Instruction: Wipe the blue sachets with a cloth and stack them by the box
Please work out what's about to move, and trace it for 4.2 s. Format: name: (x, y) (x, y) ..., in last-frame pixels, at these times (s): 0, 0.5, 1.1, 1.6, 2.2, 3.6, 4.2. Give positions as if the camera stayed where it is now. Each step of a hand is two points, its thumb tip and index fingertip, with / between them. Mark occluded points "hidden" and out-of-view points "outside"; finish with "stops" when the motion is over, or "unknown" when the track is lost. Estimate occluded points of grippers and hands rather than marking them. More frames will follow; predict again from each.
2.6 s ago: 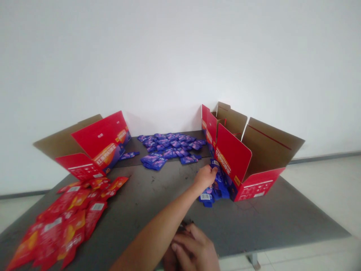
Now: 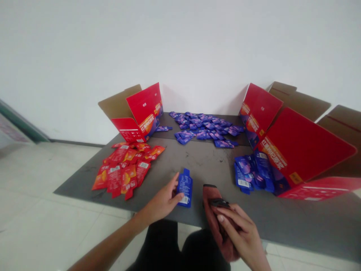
reddish-brown cloth: (215, 215) (211, 188) (186, 163) (188, 163) (180, 171) (188, 160) (192, 157)
blue sachet: (184, 188) (184, 189) (183, 192) (183, 190) (181, 196) (183, 189) (183, 190)
left hand: (182, 194)/(179, 173) (186, 227)/(191, 213) (186, 223)/(189, 211) (186, 221)/(188, 212) (186, 220)/(188, 215) (186, 220)/(188, 211) (187, 219)/(189, 210)
right hand: (220, 217)/(215, 209) (213, 192)/(209, 184) (185, 172)/(183, 168) (187, 171)/(186, 168) (181, 180)/(177, 174) (188, 165)/(187, 162) (192, 160)/(190, 156)

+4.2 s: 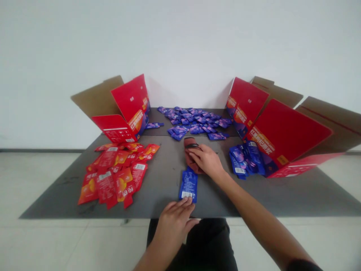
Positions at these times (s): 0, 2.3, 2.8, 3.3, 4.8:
reddish-brown cloth: (192, 152) hidden hidden (224, 196) (228, 214)
blue sachet: (188, 186) (228, 134) (234, 137) stops
blue sachet: (254, 154) (254, 154) (254, 154) (277, 191) (286, 190)
left hand: (196, 213)/(196, 204) (229, 128)/(229, 131) (238, 136)/(240, 139) (267, 170)/(276, 165) (256, 199)/(267, 195)

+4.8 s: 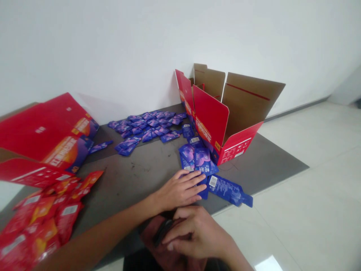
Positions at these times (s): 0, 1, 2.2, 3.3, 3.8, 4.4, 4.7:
reddish-brown cloth: (160, 237) (220, 196) hidden hidden hidden (148, 208) (117, 216)
blue sachet: hidden hidden hidden (123, 136) (139, 201) (134, 208) (135, 190)
blue sachet: (201, 188) (188, 179) (184, 178) stops
left hand: (201, 198)/(211, 189) (180, 186)/(186, 183) (137, 148)/(131, 144) (121, 136)/(120, 137) (130, 198)/(137, 189) (148, 251)/(145, 229) (148, 246)/(147, 230)
right hand: (168, 250)/(162, 245) (223, 193)/(219, 193) unknown

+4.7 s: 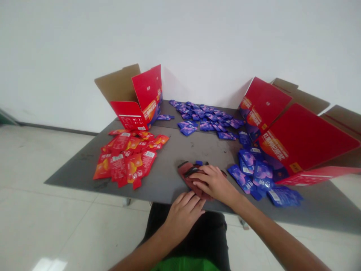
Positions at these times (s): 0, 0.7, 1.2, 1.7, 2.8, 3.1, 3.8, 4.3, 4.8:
reddish-brown cloth: (191, 177) (195, 159) (196, 157) (197, 155) (200, 155) (194, 173) (199, 154) (197, 155) (223, 194)
blue sachet: (199, 165) (198, 181) (198, 180) (198, 180) (199, 182) (192, 187) (198, 180) stops
left hand: (204, 211)/(205, 199) (204, 209)/(204, 199) (205, 208)/(205, 199) (204, 208)/(205, 200) (205, 208)/(205, 199) (204, 208)/(203, 202) (204, 208)/(205, 199) (205, 209)/(205, 200) (203, 170)/(196, 161)
right hand: (197, 181)/(191, 175) (198, 164)/(194, 161) (199, 163)/(194, 159) (198, 162)/(195, 159) (199, 158)/(196, 154) (194, 174)/(190, 170) (198, 156)/(196, 153) (197, 157)/(194, 154) (225, 194)/(221, 184)

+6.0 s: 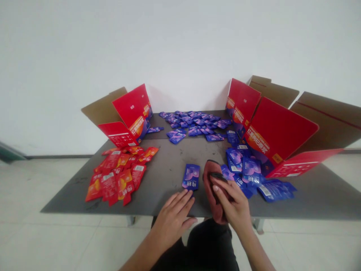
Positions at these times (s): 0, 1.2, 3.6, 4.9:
reddish-brown cloth: (214, 188) (190, 152) hidden hidden
blue sachet: (191, 178) (191, 180) (233, 132) (233, 135)
left hand: (195, 218)/(195, 198) (193, 214)/(196, 203) (235, 132)/(232, 131) (185, 137)/(183, 136)
right hand: (215, 187)/(211, 178) (189, 157)/(187, 155) unknown

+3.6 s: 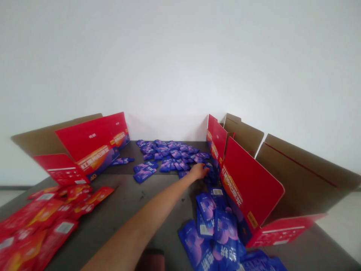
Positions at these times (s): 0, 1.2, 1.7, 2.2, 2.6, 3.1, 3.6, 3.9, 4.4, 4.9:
reddish-brown cloth: hidden hidden outside outside (107, 254) (112, 257) (117, 247) outside outside outside
blue sachet: hidden (143, 182) outside outside outside outside outside (118, 254) (121, 251) (122, 249)
left hand: (211, 170)/(208, 168) (147, 176)/(147, 174) (117, 249)/(125, 225) outside outside outside outside outside outside outside

